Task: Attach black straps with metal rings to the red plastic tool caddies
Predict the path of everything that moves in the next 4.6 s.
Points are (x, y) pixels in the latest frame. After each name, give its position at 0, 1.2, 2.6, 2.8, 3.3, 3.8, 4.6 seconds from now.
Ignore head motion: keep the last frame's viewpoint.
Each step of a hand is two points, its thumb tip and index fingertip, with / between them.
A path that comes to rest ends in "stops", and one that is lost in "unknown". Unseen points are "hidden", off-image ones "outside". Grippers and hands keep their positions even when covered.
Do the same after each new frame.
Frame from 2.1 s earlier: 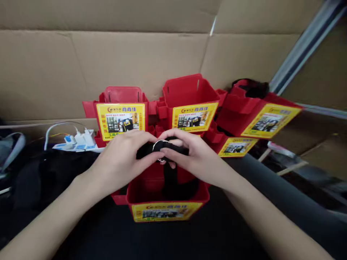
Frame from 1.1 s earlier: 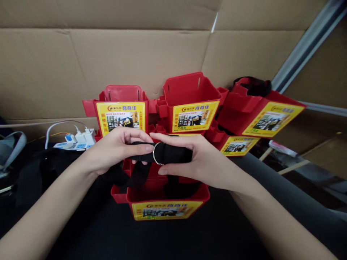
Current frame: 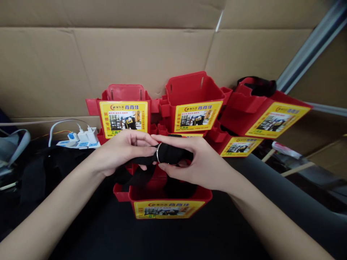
black strap with metal rings: (162, 154) (157, 152) (147, 128) (151, 140) (163, 148) (171, 166) (185, 153)
left hand: (157, 151)/(160, 150) (148, 154)/(152, 148) (153, 133)/(146, 140) (154, 132)/(149, 136) (161, 163)/(160, 142) (156, 146)/(142, 134) (107, 143)/(108, 140)
right hand: (164, 163)/(150, 139) (162, 158)/(168, 155) (185, 130)/(180, 114) (157, 158)/(150, 149) (166, 167)/(158, 137) (159, 160)/(148, 141) (293, 86)/(289, 90)

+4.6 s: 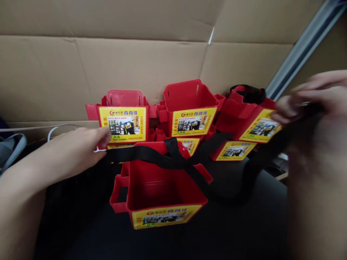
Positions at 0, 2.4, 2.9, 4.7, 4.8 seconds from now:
red plastic tool caddy with yellow label: (163, 188) (155, 185) (155, 190) (140, 180) (140, 181)
black strap with metal rings: (182, 157) (179, 181) (166, 200) (187, 158) (188, 163)
left hand: (106, 147)/(107, 145) (125, 148)/(129, 148) (126, 149)/(129, 148) (116, 147)/(115, 146) (116, 148)/(114, 146)
right hand: (275, 96)/(272, 100) (187, 166)/(185, 172) (126, 175)/(139, 184) (218, 154)/(213, 153) (211, 158)/(204, 152)

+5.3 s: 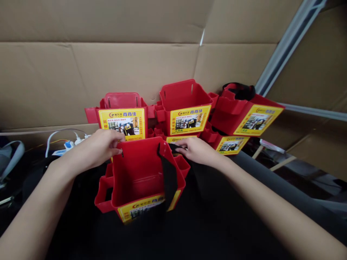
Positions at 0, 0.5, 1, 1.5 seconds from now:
black strap with metal rings: (173, 159) (180, 162) (178, 160) (191, 159)
right hand: (179, 149)/(177, 151) (181, 154)/(177, 138) (177, 155)/(175, 157) (204, 159)/(204, 153)

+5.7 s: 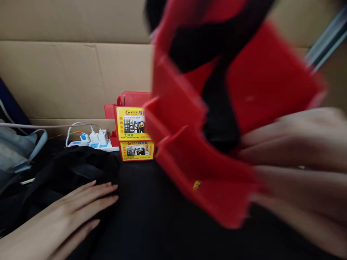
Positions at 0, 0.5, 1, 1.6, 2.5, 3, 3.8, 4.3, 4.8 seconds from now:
red plastic tool caddy with yellow label: (233, 116) (110, 209) (154, 200) (155, 194) stops
black strap with metal rings: (217, 65) (121, 187) (154, 170) (164, 141) (166, 147) (160, 155) (159, 162) (161, 162) (159, 157)
right hand: (319, 205)/(285, 192) outside (160, 214)/(142, 206) (177, 140)/(177, 149) (175, 143)/(173, 143) (170, 151)/(161, 149) (167, 157)/(166, 161) (172, 155)/(169, 161) (176, 151)/(169, 158)

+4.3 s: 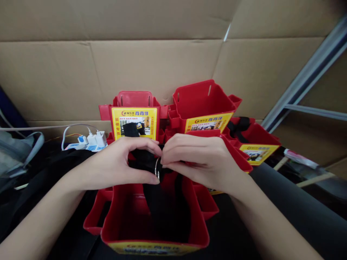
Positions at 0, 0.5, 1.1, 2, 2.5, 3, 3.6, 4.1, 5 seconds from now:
red plastic tool caddy with yellow label: (153, 212) (153, 212) (153, 212) (153, 212) (153, 212) (153, 212) (153, 212) (153, 212) (144, 209)
black strap with metal rings: (156, 168) (154, 163) (157, 145) (154, 150) (159, 152) (180, 132) (175, 129) (210, 174) (164, 215)
left hand: (158, 179)/(164, 160) (149, 168)/(151, 157) (142, 155)/(132, 151) (157, 141)/(135, 147) (158, 151)/(151, 149) (115, 142)/(119, 143) (123, 132)/(119, 132) (136, 156)/(137, 142) (140, 155)/(138, 156)
right hand: (169, 161)/(165, 168) (173, 156)/(165, 164) (262, 105)/(251, 102) (169, 171)/(182, 184) (158, 157)/(157, 152) (203, 128)/(207, 131) (202, 127)/(208, 133) (202, 125)/(216, 135) (146, 177)/(156, 175)

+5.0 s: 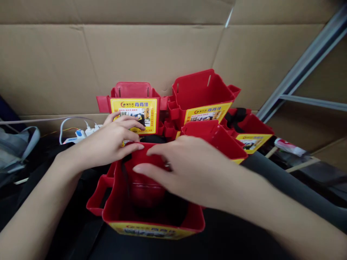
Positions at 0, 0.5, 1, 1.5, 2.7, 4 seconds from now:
red plastic tool caddy with yellow label: (149, 194) (151, 195) (150, 192) (149, 200) (133, 200) (135, 206)
black strap with metal rings: (168, 199) (174, 151) (189, 171) (211, 198) (195, 174) hidden
left hand: (142, 145)/(139, 147) (143, 146)/(139, 150) (142, 144)/(141, 146) (145, 151)/(143, 152) (138, 156)/(142, 158) (137, 157)/(137, 162)
right hand: (150, 165)/(158, 164) (124, 174)/(134, 179) unknown

